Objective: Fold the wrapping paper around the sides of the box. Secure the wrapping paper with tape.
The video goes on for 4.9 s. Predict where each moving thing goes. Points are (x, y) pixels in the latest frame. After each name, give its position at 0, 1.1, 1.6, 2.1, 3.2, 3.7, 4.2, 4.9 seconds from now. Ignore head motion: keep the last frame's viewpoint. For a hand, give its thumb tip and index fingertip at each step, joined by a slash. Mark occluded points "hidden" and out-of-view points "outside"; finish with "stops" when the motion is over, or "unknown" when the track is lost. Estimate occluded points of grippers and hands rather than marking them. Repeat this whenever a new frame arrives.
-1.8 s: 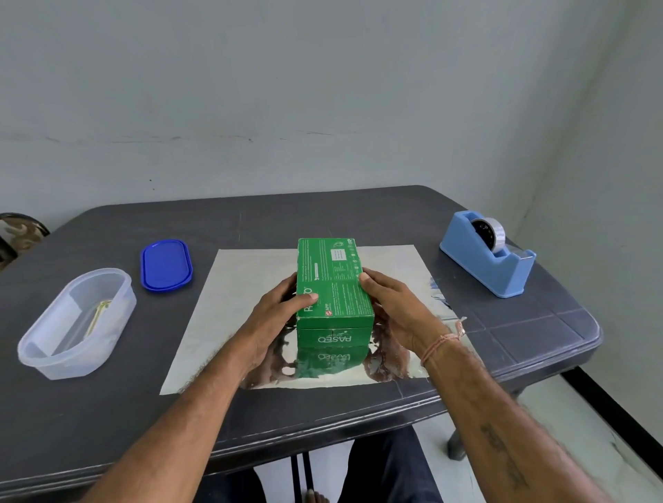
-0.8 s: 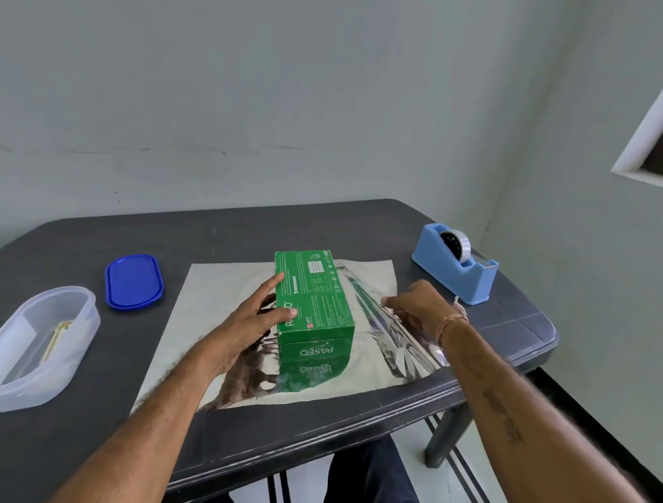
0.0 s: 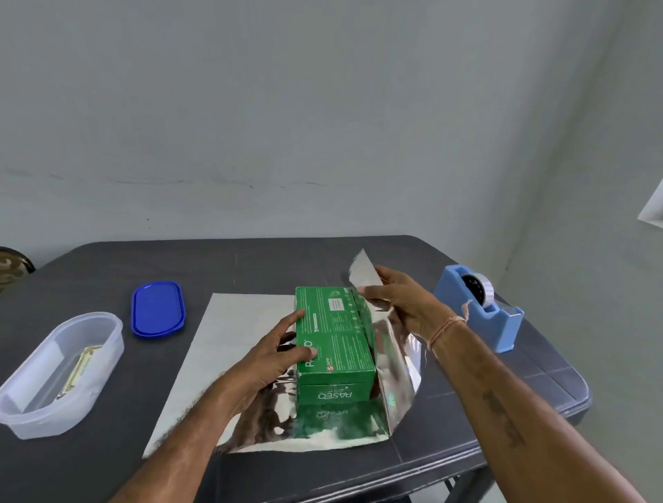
green tissue box: (334, 342) (311, 355) (315, 357) (321, 353) stops
left hand: (318, 351)/(307, 308) (331, 330)/(314, 314) (329, 327)/(317, 310) (337, 325)/(313, 305) (340, 338)/(312, 307) stops
right hand: (360, 298)/(359, 280) (322, 397)/(339, 331) (351, 333)/(358, 303) (346, 343)/(362, 310) (337, 366)/(359, 316) (337, 365)/(359, 315) (337, 363)/(360, 314) (471, 329)/(502, 319)

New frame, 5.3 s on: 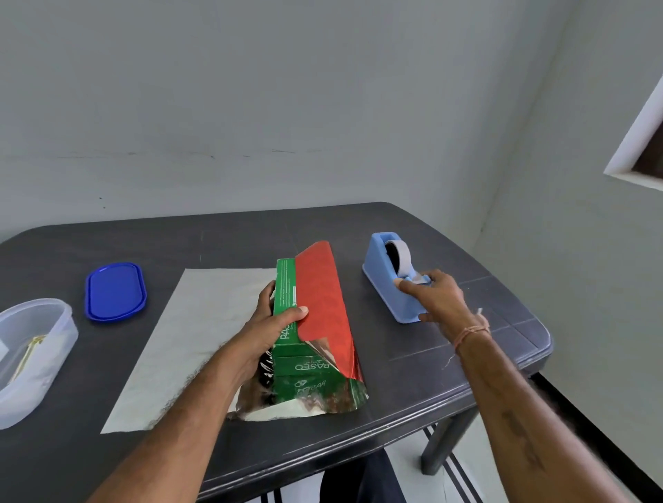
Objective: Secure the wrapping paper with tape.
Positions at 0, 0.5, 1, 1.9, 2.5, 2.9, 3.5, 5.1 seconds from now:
right hand: (396, 282)/(415, 286) (411, 278)/(417, 281) (415, 272)/(416, 279) (420, 285)/(422, 295) (419, 287)/(418, 298) (420, 294)/(416, 301) (415, 303)/(416, 310) unknown

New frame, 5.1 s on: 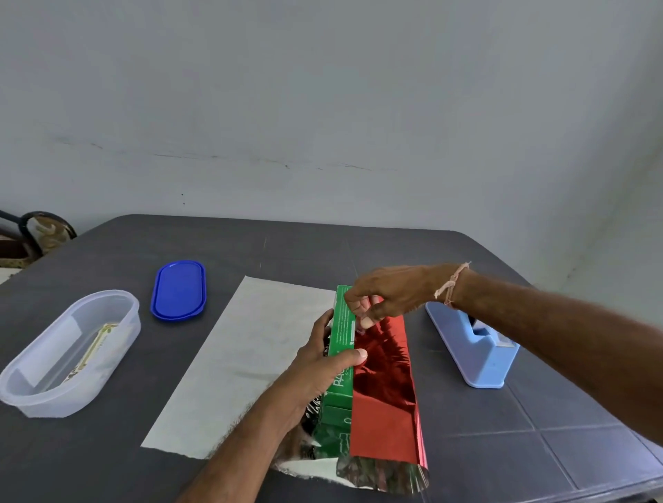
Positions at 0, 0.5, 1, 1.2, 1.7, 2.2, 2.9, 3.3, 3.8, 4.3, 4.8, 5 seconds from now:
piece of clear tape: hidden hidden hidden hidden hidden hidden hidden hidden hidden hidden (502, 364) (506, 378)

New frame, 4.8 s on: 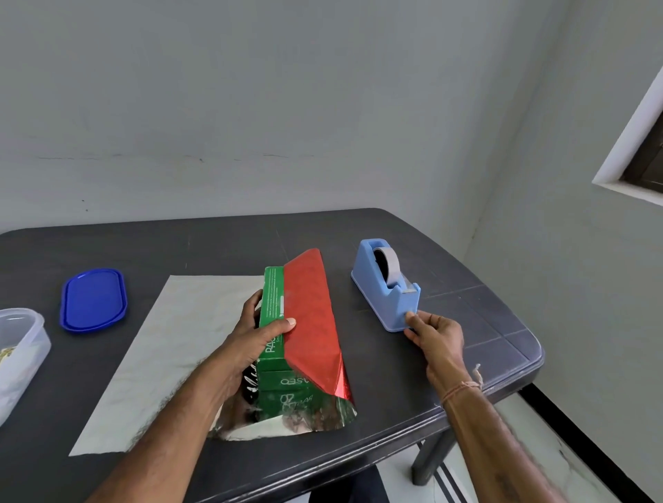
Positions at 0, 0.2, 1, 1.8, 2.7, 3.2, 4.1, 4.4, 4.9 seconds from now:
piece of clear tape: (410, 308) (413, 317) (290, 265) (290, 270) (298, 261) stops
right hand: (407, 313)/(406, 318) (411, 319)/(409, 325) (290, 269)/(289, 264) (283, 280)/(279, 243) (406, 267)/(411, 269) (406, 281)/(411, 289) (409, 284)/(407, 290) (410, 293)/(412, 303) (410, 296)/(407, 303)

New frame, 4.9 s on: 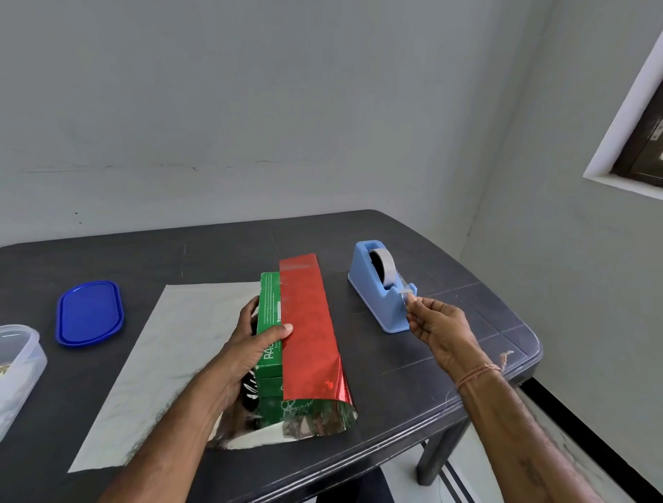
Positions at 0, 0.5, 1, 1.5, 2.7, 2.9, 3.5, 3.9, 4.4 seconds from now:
piece of clear tape: hidden (407, 296) (398, 311) (310, 311) (286, 345) (285, 347) stops
left hand: (295, 326)/(267, 293) (295, 324)/(267, 292) (294, 322)/(260, 290) (291, 329)/(289, 311) (301, 375)/(282, 312) stops
right hand: (407, 297)/(405, 304) (407, 299)/(403, 308) (395, 317)/(392, 320) (315, 326)/(314, 317) (286, 352)/(291, 346) (284, 352)/(287, 343) (285, 352)/(283, 331) (286, 344)/(288, 322) (270, 344)/(286, 317)

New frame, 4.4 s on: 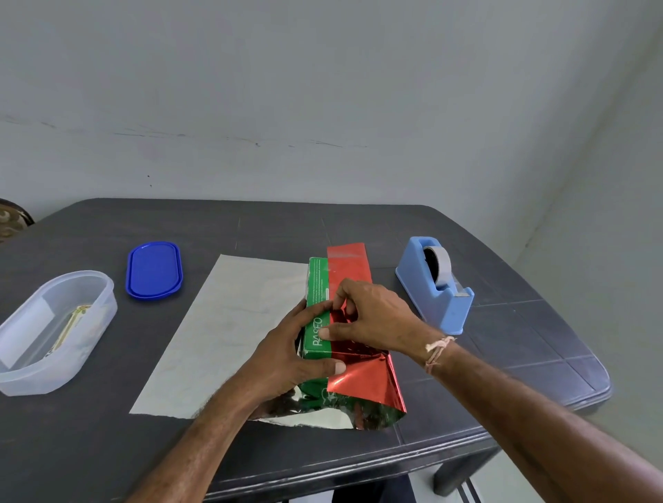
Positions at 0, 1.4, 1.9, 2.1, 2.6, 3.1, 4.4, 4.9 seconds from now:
red and silver wrapping paper: (283, 339) (284, 341) (285, 339) (284, 338) (299, 339) (298, 332) (349, 331) (347, 330)
left hand: (348, 365)/(332, 297) (208, 317)/(187, 327) (209, 316)/(191, 327) (212, 316)/(180, 311) (240, 318)/(223, 322) (218, 278)/(215, 266) (383, 241)/(359, 235) (352, 297)/(330, 258)
right hand: (319, 328)/(337, 304) (344, 304)/(366, 295) (345, 304)/(367, 296) (345, 304)/(367, 296) (347, 304)/(367, 297) (348, 302)/(366, 298) (376, 270)/(377, 293) (374, 289)/(377, 301)

